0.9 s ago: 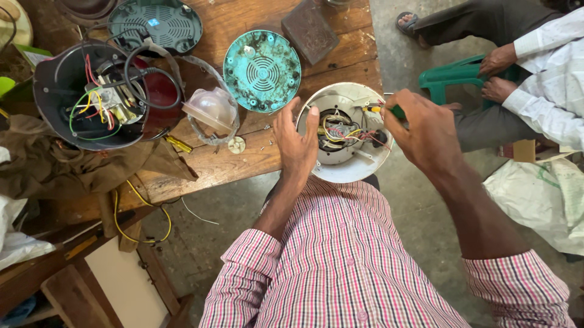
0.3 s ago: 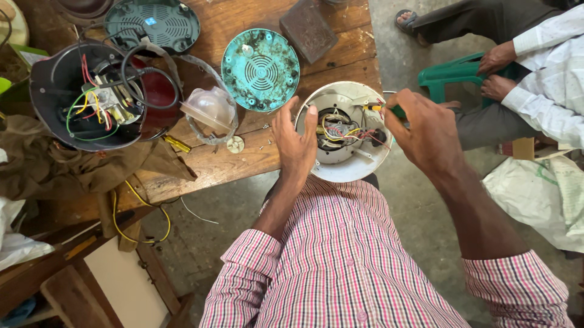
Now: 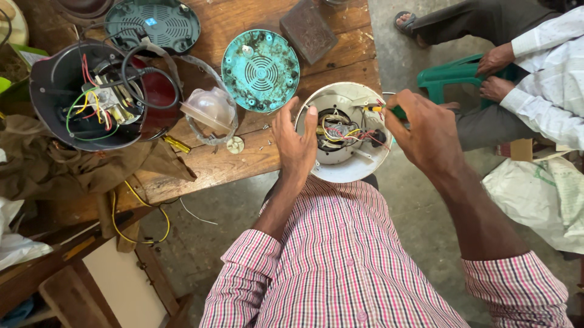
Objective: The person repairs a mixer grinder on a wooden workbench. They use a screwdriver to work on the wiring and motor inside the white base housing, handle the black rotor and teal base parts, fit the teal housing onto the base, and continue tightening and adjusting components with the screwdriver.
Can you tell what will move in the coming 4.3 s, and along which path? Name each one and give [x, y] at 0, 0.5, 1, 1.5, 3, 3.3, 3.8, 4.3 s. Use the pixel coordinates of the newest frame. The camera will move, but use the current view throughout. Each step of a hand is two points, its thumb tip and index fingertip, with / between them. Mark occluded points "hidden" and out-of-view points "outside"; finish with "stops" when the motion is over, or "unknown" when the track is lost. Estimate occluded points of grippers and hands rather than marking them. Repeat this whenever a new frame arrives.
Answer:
white mixer grinder base housing: [343, 132] [343, 132] [343, 132] [344, 132] [343, 131] [343, 131] [339, 134] [314, 133]
yellow and green screwdriver: [378, 108] [378, 108] [379, 109] [379, 109] [378, 108] [379, 110] [477, 107] [376, 174]
left hand: [313, 111]/[295, 99] [313, 111]/[296, 99] [313, 111]/[296, 99] [313, 111]/[297, 100] [312, 110]/[296, 99] [312, 109]/[297, 98] [308, 113]/[291, 101] [292, 129]/[267, 91]
right hand: [385, 114]/[395, 109] [386, 113]/[395, 108] [386, 118]/[387, 111] [385, 118]/[387, 111] [384, 112]/[389, 100] [388, 112]/[394, 101] [518, 122]/[518, 129] [352, 183]/[359, 181]

